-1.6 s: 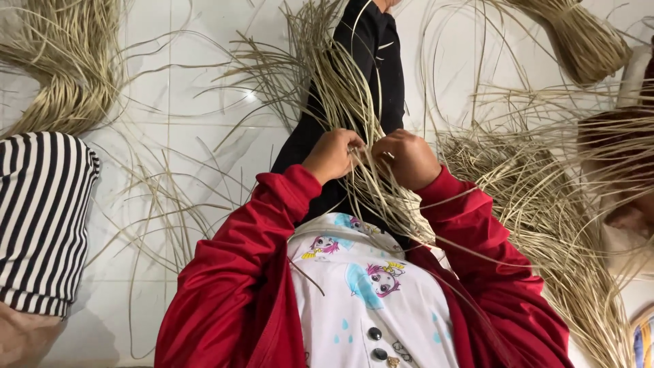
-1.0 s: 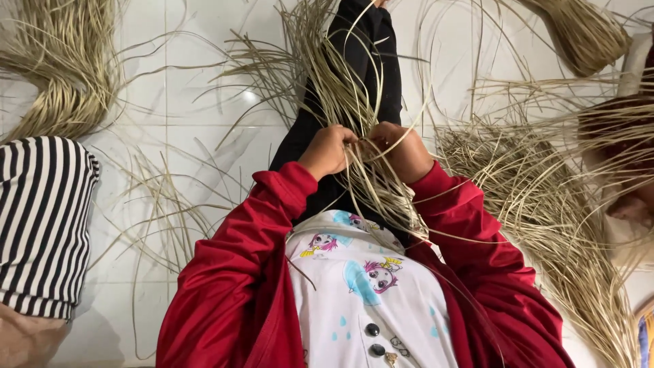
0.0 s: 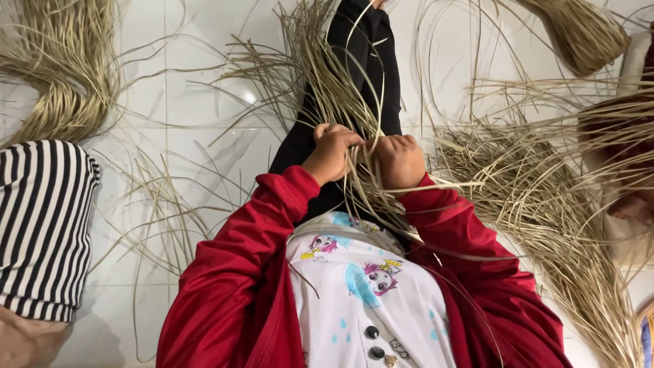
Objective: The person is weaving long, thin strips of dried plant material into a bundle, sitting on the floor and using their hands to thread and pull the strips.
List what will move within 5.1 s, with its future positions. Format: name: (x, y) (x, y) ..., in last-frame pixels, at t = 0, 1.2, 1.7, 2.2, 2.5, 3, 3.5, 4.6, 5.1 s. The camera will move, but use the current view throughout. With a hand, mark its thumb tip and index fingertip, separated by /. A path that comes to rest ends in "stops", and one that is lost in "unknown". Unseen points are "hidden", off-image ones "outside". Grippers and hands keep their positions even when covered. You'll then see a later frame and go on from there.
long thin dried strip: hidden hidden hidden hidden hidden hidden hidden (478, 100) (366, 116)
left hand: (361, 154)/(360, 149) (364, 147)/(367, 145) (364, 151)/(365, 149) (362, 146)/(362, 142) (360, 144)/(364, 142) (358, 127)/(359, 115) (316, 57)/(302, 62) (293, 110)/(300, 110) (382, 158)/(365, 113)
right hand: (372, 141)/(377, 147) (384, 155)/(390, 154) (377, 158)/(380, 161) (373, 170)/(372, 168) (334, 180)/(366, 149) (373, 207)/(378, 222) (440, 258)/(434, 272) (483, 84)/(492, 73) (373, 120)/(367, 122)

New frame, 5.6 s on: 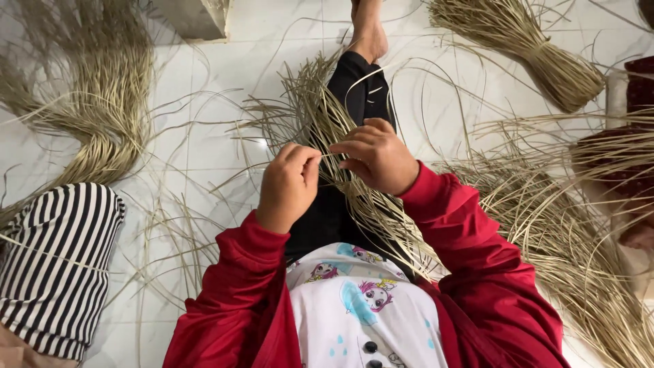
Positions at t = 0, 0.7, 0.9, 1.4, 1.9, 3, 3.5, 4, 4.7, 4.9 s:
long thin dried strip: (325, 154) (329, 155) (332, 147) (285, 130) (336, 117) (337, 106) (317, 144) (392, 159) (362, 114) (359, 113)
left hand: (318, 158)/(318, 155) (328, 152)/(319, 167) (329, 160)/(322, 177) (26, 254)/(80, 263) (335, 121)/(316, 137) (335, 117)/(345, 114) (221, 106)/(219, 102) (201, 103)/(195, 100) (363, 123)/(368, 115) (369, 127)/(373, 122)
right hand: (337, 163)/(333, 149) (334, 150)/(330, 151) (339, 128)/(335, 128) (399, 78)/(393, 81) (342, 125)/(337, 122) (344, 109)/(337, 107) (423, 183)/(424, 192) (548, 123)/(558, 129) (386, 138)/(376, 134) (386, 142)/(375, 129)

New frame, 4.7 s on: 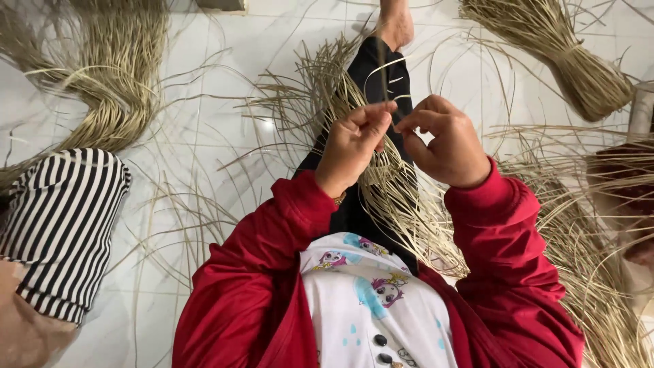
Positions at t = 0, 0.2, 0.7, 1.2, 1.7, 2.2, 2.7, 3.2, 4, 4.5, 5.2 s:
long thin dried strip: (388, 107) (385, 106) (363, 130) (363, 125) (443, 142) (370, 167) (360, 169) (361, 166) (394, 159) (406, 194) (403, 180)
left hand: (389, 117)/(394, 109) (393, 122)/(397, 117) (284, 65)/(287, 60) (233, 60)/(232, 50) (408, 174)/(419, 169) (360, 169)/(361, 167) (352, 170)/(354, 169) (359, 172)/(358, 169) (357, 157)/(357, 159) (355, 156)/(355, 162) (361, 157)/(361, 160)
right hand: (409, 135)/(400, 130) (408, 139)/(398, 125) (439, 187)/(439, 191) (507, 195)/(498, 195) (520, 116)/(490, 103) (379, 168)/(380, 173) (370, 172)/(375, 166) (363, 164)/(366, 155) (390, 162)/(389, 162) (377, 160)/(372, 150) (369, 156)/(369, 157)

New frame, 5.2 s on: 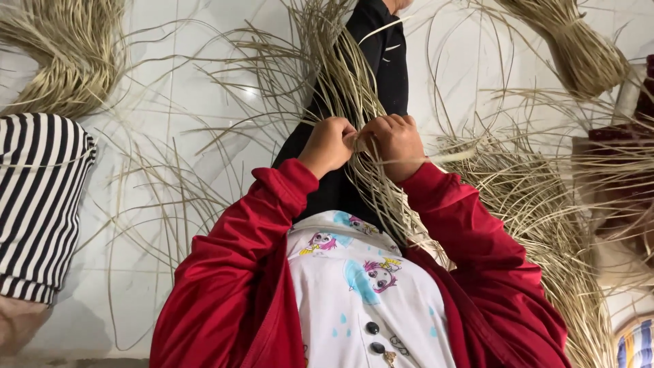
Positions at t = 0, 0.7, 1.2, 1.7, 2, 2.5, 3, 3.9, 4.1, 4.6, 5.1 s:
long thin dried strip: (399, 160) (402, 168) (401, 158) (403, 159) (397, 181) (397, 178) (409, 179) (408, 181) (411, 187) (410, 182) (414, 193)
left hand: (356, 135)/(355, 138) (354, 138)/(357, 137) (357, 136)/(359, 138) (357, 138)/(356, 140) (356, 141)/(355, 139) (356, 135)/(357, 138) (356, 142)/(360, 141) (361, 144)/(361, 144) (361, 148)/(362, 150) (362, 145)/(363, 148) (365, 153)/(368, 151)
right hand: (364, 133)/(364, 135) (362, 135)/(360, 133) (369, 133)/(364, 130) (367, 135)/(364, 130) (361, 152)/(365, 153) (364, 137)/(365, 141) (368, 138)/(369, 134) (371, 148)/(377, 147) (372, 145)/(377, 138) (378, 149)/(380, 149) (376, 156)/(378, 152)

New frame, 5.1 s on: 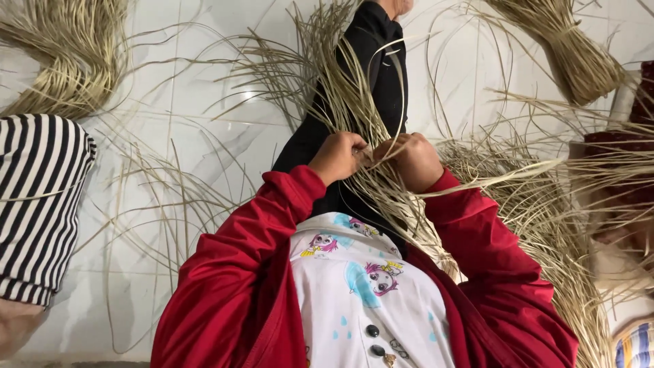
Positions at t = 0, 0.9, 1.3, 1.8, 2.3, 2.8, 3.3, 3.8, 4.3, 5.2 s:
long thin dried strip: (414, 194) (419, 200) (416, 215) hidden hidden hidden hidden hidden hidden hidden
long thin dried strip: hidden hidden hidden hidden hidden (466, 129) (491, 61) (470, 69) (375, 120) (319, 42)
left hand: (365, 154)/(367, 153) (373, 155)/(375, 147) (368, 149)/(369, 149) (359, 108)/(357, 107) (346, 99)/(324, 125) (326, 112)/(324, 116) (361, 117)/(361, 120) (368, 116)/(372, 127) (374, 123)/(372, 141) (98, 78)/(84, 20)
right hand: (375, 157)/(377, 154) (385, 153)/(389, 149) (388, 177)/(384, 155) (393, 224)/(390, 230) (516, 210)/(520, 219) (443, 132)/(450, 135) (493, 61)/(498, 45) (469, 75)/(453, 74) (384, 125)/(377, 122) (438, 69)/(431, 67)

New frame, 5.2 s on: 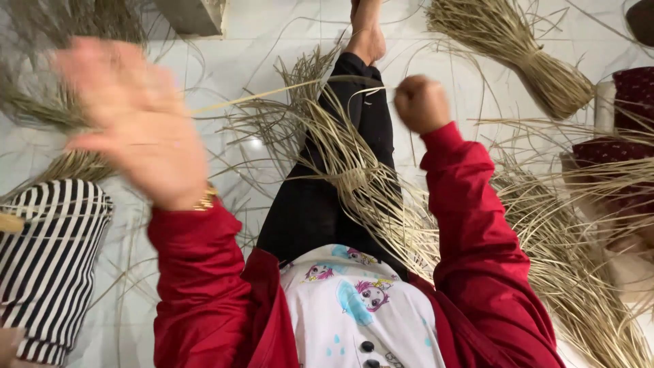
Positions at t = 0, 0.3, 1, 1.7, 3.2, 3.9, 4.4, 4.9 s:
long thin dried strip: (291, 88) (332, 151) (353, 92) (341, 134) (429, 150) (351, 165) (354, 164) (348, 162)
left hand: (106, 138)/(96, 95) (342, 152)/(323, 166) (210, 91)/(229, 86) (307, 109)/(314, 106) (358, 170)/(366, 163) (343, 166)/(344, 166) stops
right hand: (405, 98)/(399, 97) (343, 159)/(346, 158) (444, 92)/(442, 91) (371, 156)/(360, 161) (594, 84)/(584, 68) (363, 164)/(366, 165) (362, 163)/(367, 161) (353, 158)/(356, 162)

